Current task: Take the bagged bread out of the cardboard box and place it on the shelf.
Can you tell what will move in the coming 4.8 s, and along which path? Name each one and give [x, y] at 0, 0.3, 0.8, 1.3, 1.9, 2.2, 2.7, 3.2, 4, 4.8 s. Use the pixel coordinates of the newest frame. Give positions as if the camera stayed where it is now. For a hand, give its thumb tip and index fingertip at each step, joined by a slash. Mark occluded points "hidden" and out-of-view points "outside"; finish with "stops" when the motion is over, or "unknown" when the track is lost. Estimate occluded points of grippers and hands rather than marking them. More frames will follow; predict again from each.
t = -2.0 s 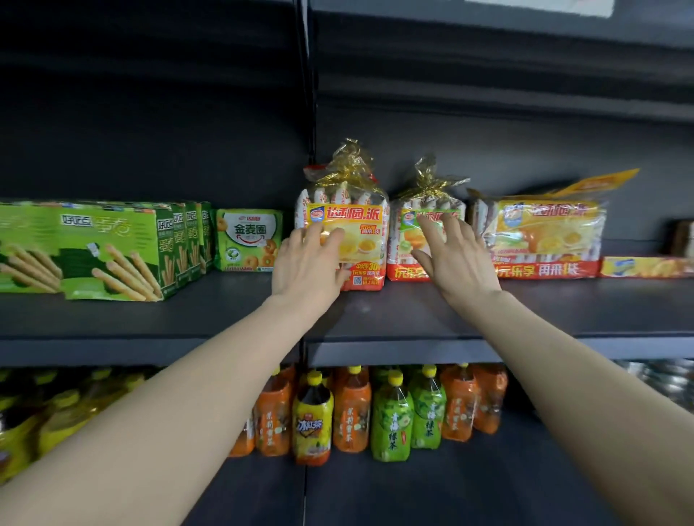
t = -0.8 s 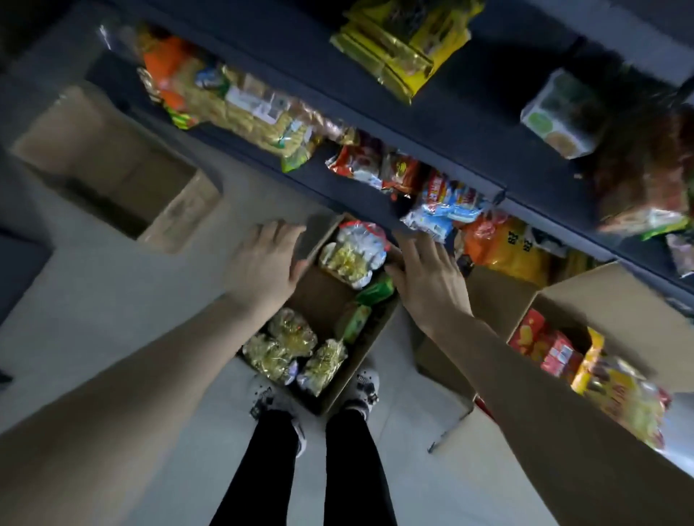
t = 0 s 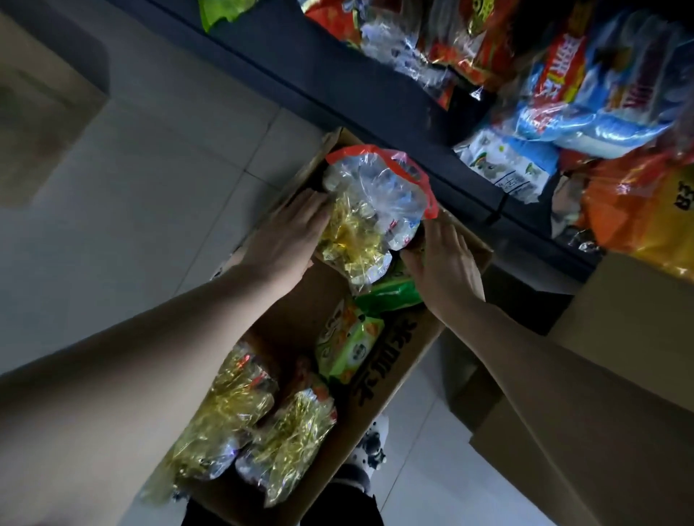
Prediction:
yellow pie bag with gold top: [352, 241] [337, 267] [318, 251] hidden hidden hidden hidden hidden hidden hidden
white and blue pie bag with red trim: [383, 193] [375, 191] [388, 174] hidden hidden hidden hidden hidden hidden hidden
left hand: [303, 267]/[322, 203] [293, 268]/[302, 222] [301, 290]/[284, 218] unknown
right hand: [404, 248]/[429, 213] [381, 231]/[407, 206] [389, 222]/[416, 184] outside unknown

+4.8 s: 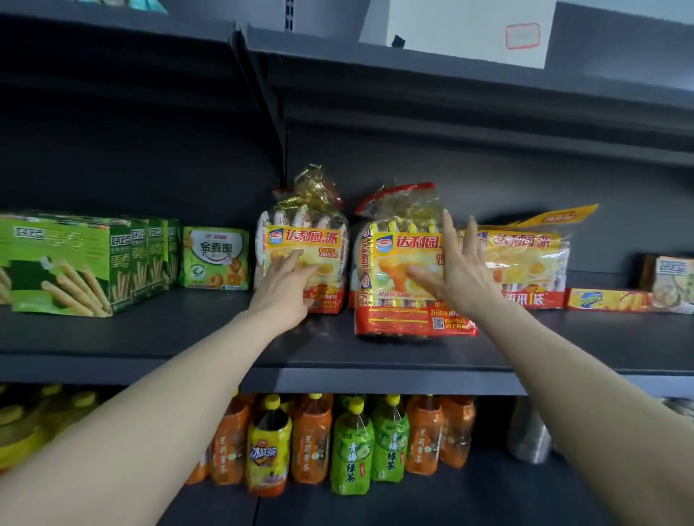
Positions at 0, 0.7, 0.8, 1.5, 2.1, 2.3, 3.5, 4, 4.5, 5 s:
left hand: [310, 297]/[317, 259] [303, 305]/[318, 272] [304, 303]/[317, 269] [100, 433]/[121, 390] outside outside unknown
right hand: [405, 268]/[447, 211] [389, 297]/[426, 236] [394, 297]/[428, 238] [252, 425]/[275, 378] outside outside outside outside outside outside

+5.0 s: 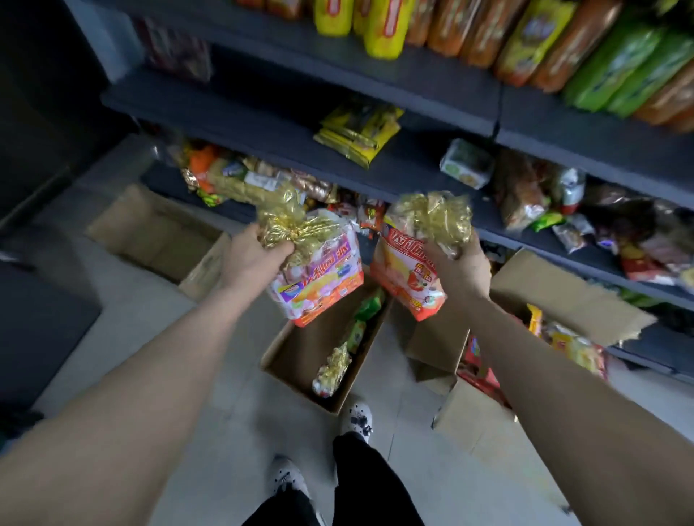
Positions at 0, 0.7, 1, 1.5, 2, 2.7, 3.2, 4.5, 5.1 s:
purple blueberry pie bag: [314, 266] outside outside outside outside outside outside hidden hidden
red strawberry pie bag: [418, 255] outside hidden outside outside hidden hidden hidden hidden
left hand: [293, 242]/[279, 241] outside outside outside outside outside outside [431, 107]/[433, 69] [318, 362]/[308, 338]
right hand: [429, 241]/[451, 232] outside outside outside outside outside outside [528, 105]/[546, 58] [367, 326]/[365, 306]

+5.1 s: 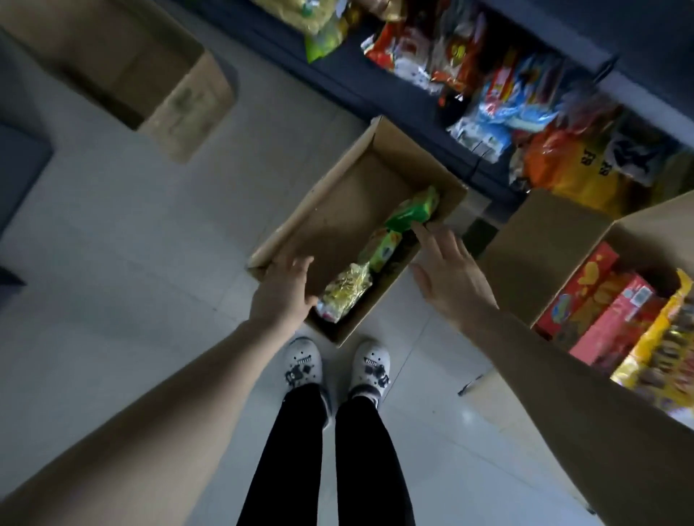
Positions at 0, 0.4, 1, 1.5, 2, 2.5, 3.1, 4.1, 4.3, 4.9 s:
red strawberry pie bag: [344, 293] [344, 293] [335, 284] [399, 239] hidden hidden hidden hidden hidden hidden
left hand: [318, 298]/[309, 255] [326, 329]/[317, 298] [327, 314]/[301, 278] [342, 274]/[333, 216] unknown
right hand: [413, 261]/[418, 223] [369, 294]/[350, 259] [361, 287]/[350, 259] [459, 241]/[458, 187] unknown

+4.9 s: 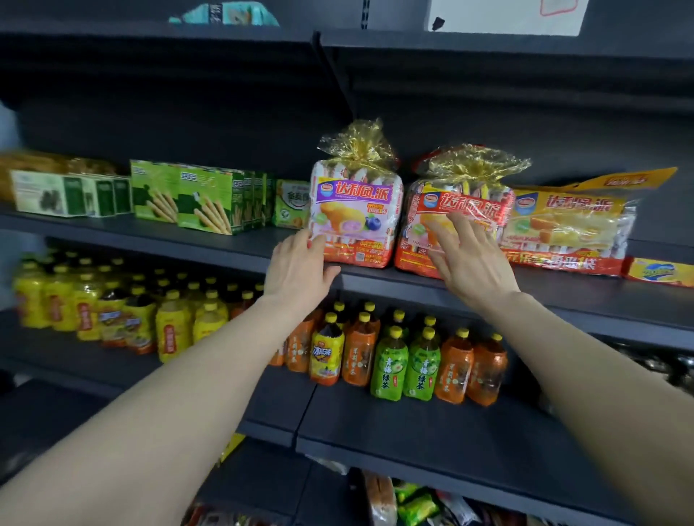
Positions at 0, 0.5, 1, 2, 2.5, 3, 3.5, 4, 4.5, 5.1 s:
green biscuit pack: outside outside outside outside outside outside outside outside [30, 485] outside
left hand: [339, 266]/[322, 238] [174, 385]/[164, 362] outside outside outside outside outside outside outside outside
right hand: [433, 252]/[435, 226] [253, 371]/[255, 342] outside/[140, 523] outside outside outside outside outside [115, 455]/[99, 452] [106, 286]/[115, 275]

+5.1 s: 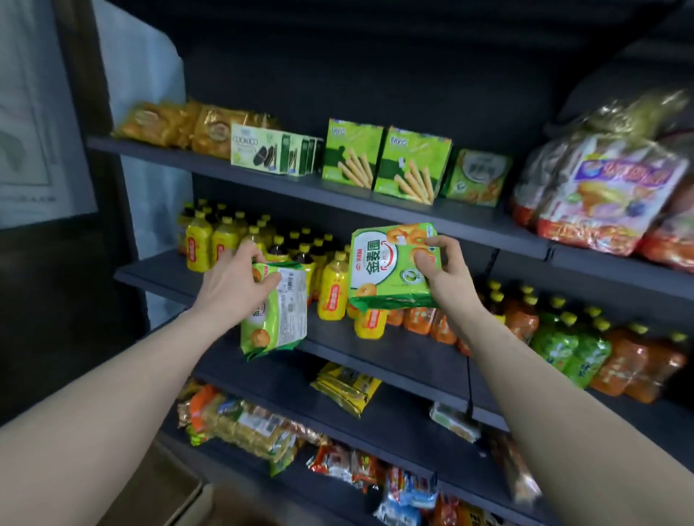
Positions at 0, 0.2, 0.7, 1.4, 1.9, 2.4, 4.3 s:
green biscuit pack: [274, 309] [308, 242] [373, 188] [395, 143] [412, 112] [443, 98] [481, 179]
green biscuit pack: [395, 267] [427, 199] [454, 208] stops
left hand: [280, 272]/[262, 263] [307, 201]/[287, 195] [361, 143]/[343, 146] [353, 154]/[344, 124] [380, 149]/[365, 142] [416, 138]/[422, 144] [443, 160]/[429, 180]
right hand: [415, 254]/[421, 245] [457, 189]/[462, 177] [484, 197]/[490, 201] [419, 142]/[426, 126] [425, 126]/[467, 116] [425, 118]/[444, 138] [491, 189]/[496, 191]

